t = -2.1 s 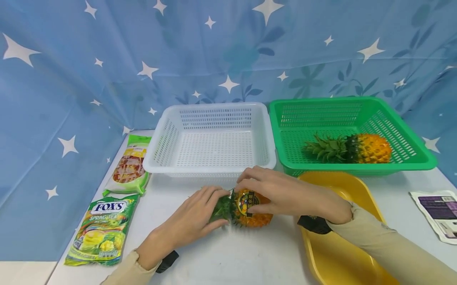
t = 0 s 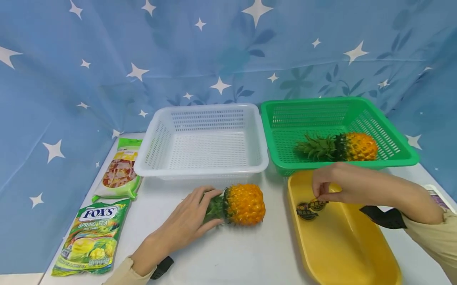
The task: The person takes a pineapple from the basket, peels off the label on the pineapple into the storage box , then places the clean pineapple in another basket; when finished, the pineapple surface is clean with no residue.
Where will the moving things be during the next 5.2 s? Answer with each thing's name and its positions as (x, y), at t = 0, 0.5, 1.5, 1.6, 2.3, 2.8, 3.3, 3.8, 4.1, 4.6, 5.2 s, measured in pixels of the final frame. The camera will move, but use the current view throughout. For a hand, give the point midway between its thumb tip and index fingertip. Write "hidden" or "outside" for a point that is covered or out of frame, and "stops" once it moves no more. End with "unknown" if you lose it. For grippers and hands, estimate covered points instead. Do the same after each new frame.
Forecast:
round black and gold label sticker: (317, 206) (332, 229) stops
right hand: (322, 203) (331, 225) (333, 230) (333, 231) (265, 204) (245, 212) (243, 214) (244, 215) (242, 215) (243, 217) (246, 218)

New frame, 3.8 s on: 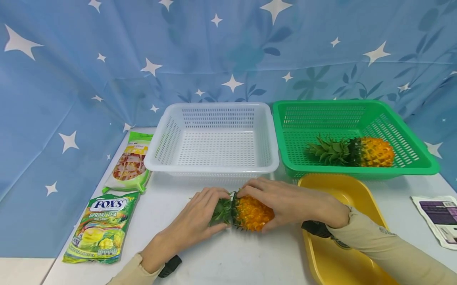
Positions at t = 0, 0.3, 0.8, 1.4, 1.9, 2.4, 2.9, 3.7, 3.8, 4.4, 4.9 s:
small pineapple: (241, 211) (241, 211) (241, 212) (243, 213) (249, 214) (284, 186) (346, 124) (355, 114) (354, 115) (347, 120) (348, 124)
right hand: (252, 216) (251, 215) (251, 217) (254, 218) (261, 220) (303, 195) (373, 129) (375, 119) (373, 120) (367, 123) (366, 127)

